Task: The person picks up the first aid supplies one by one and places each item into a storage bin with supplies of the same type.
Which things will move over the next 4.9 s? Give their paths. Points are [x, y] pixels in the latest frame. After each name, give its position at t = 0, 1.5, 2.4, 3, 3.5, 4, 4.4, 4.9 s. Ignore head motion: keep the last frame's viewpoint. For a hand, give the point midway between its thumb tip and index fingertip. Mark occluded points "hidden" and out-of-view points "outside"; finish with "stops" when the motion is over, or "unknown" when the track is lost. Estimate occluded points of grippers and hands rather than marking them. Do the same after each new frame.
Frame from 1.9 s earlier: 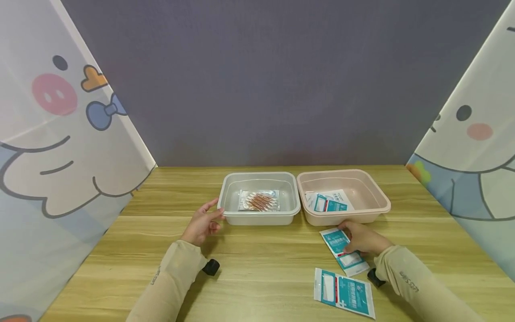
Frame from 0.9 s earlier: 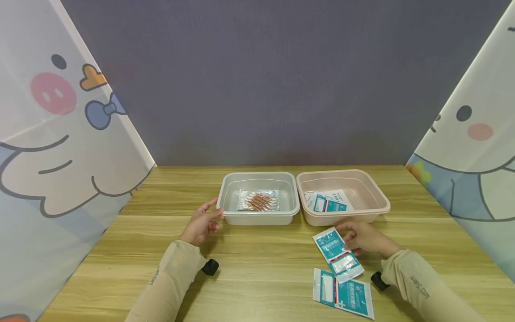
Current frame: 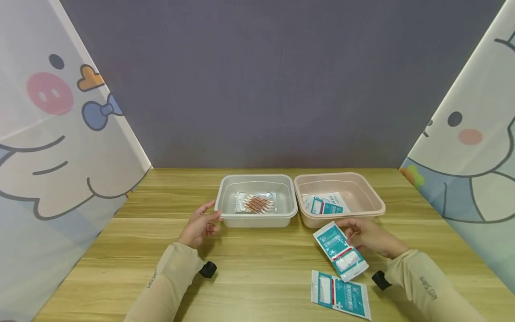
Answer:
teal and white dressing packet: [340, 251] [342, 196] [330, 174] [322, 178] [324, 187] [325, 193] [324, 194] [322, 203]
right hand: [346, 239] [351, 183] [341, 160] [329, 164] [325, 174] [322, 181] stops

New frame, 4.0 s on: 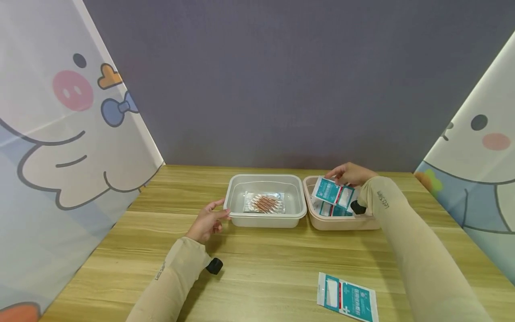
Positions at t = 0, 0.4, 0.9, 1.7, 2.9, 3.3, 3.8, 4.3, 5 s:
teal and white dressing packet: [335, 194] [334, 195] [331, 205] stops
right hand: [333, 183] [332, 186] [335, 185] [331, 189] [331, 217] [331, 230] [331, 243] [333, 265] [341, 286]

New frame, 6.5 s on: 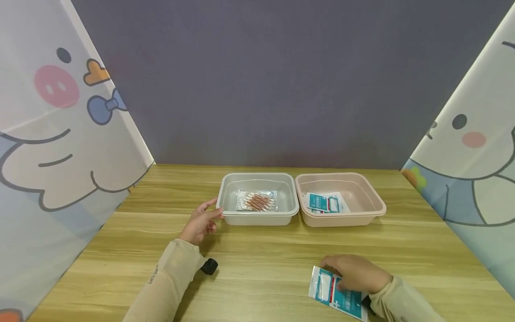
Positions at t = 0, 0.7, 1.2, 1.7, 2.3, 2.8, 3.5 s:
teal and white dressing packet: [338, 292] [333, 281] [330, 267] [324, 239] [329, 219] [335, 202] hidden
right hand: [333, 288] [330, 272] [328, 258] [327, 230] [334, 210] [340, 195] unknown

